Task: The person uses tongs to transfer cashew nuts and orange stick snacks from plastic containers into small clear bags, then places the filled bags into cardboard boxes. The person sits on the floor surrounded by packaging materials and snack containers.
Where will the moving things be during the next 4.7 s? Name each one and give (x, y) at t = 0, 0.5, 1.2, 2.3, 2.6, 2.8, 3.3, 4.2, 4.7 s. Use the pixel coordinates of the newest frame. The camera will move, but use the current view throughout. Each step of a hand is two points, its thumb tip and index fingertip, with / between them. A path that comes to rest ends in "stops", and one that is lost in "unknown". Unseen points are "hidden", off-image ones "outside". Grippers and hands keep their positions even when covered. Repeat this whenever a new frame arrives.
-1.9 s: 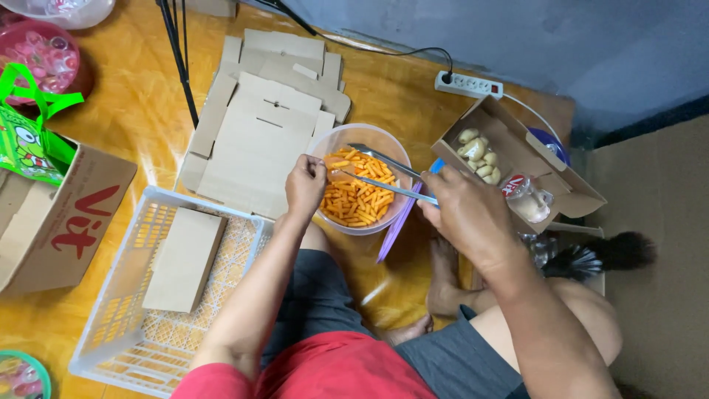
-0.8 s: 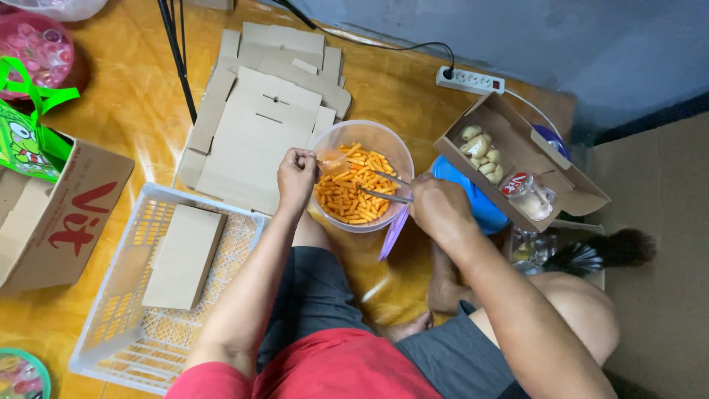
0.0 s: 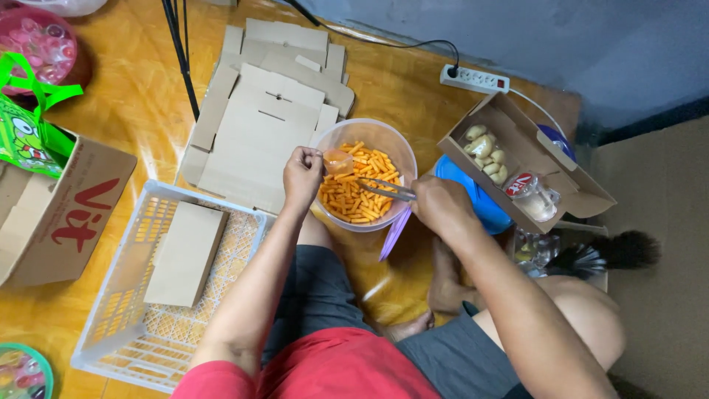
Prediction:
metal tongs: (393, 190) (403, 179) (415, 109) (505, 66) (528, 61) (651, 69) outside (699, 97) (594, 140)
small clear bag of orange stick snacks: (337, 163) (339, 169) (383, 174) (693, 297) outside (608, 241) (588, 193) (640, 189) outside
left hand: (318, 155)/(320, 156) (322, 156)/(325, 158) (357, 143)/(361, 141) (434, 158)/(433, 156) (444, 164)/(441, 160) (432, 154)/(427, 155) (483, 149)/(458, 142) (501, 172)/(503, 160) (487, 127)/(479, 120)
right hand: (418, 205)/(416, 196) (443, 197)/(436, 181) (440, 167)/(449, 150) (492, 155)/(491, 155) (504, 151)/(504, 153) (586, 132)/(573, 140) (631, 125)/(614, 130) (649, 154)/(645, 167) (586, 192)/(599, 197)

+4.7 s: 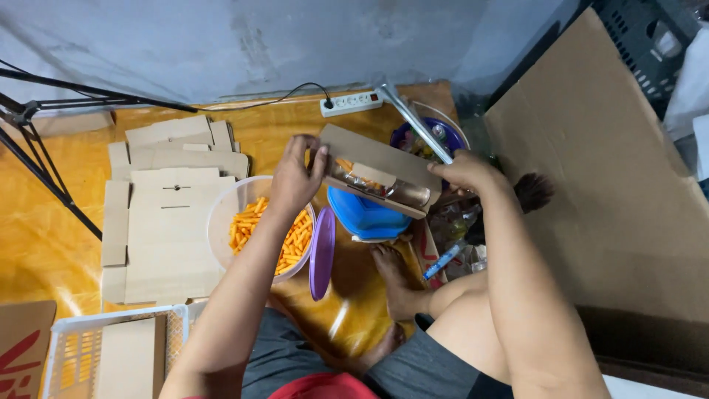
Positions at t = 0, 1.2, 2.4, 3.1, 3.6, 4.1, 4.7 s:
metal tongs: (419, 125) (401, 131) (398, 133) (393, 134) (393, 136) (390, 146) (388, 144)
left hand: (324, 152)/(317, 148) (357, 173)/(346, 153) (387, 217)/(393, 194) (402, 206)/(392, 196) (382, 220)/(383, 208) (371, 189)/(370, 174) (372, 188)/(368, 192)
right hand: (430, 170)/(452, 167) (415, 175)/(441, 170) (413, 172)/(437, 161) (414, 173)/(438, 156) (411, 175)/(438, 156) (411, 180)/(440, 162) (409, 184)/(435, 174)

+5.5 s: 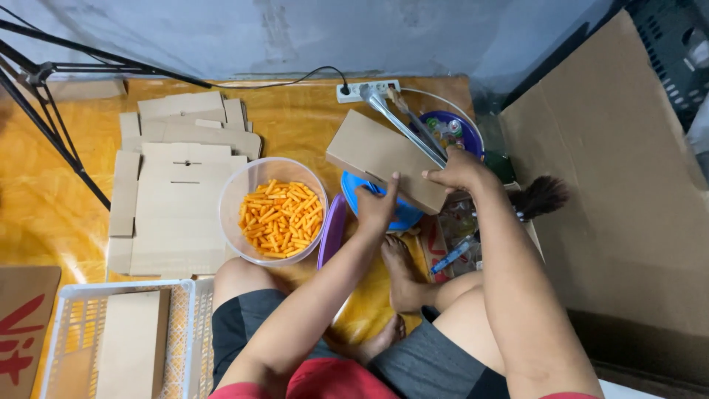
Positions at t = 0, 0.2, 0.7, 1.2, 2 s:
metal tongs: (408, 129) (403, 135) (387, 120) (414, 102) (443, 132)
brown cardboard snack box: (388, 161) (385, 164) (351, 156) (81, 338) (192, 326)
left hand: (398, 175)/(367, 188) (394, 173)/(363, 181) (345, 175)/(326, 166) (78, 367)/(42, 361) (171, 336)/(166, 327)
right hand: (428, 174)/(449, 153) (424, 180)/(445, 160) (393, 177)/(407, 174) (409, 165)/(416, 169) (436, 204)/(444, 215)

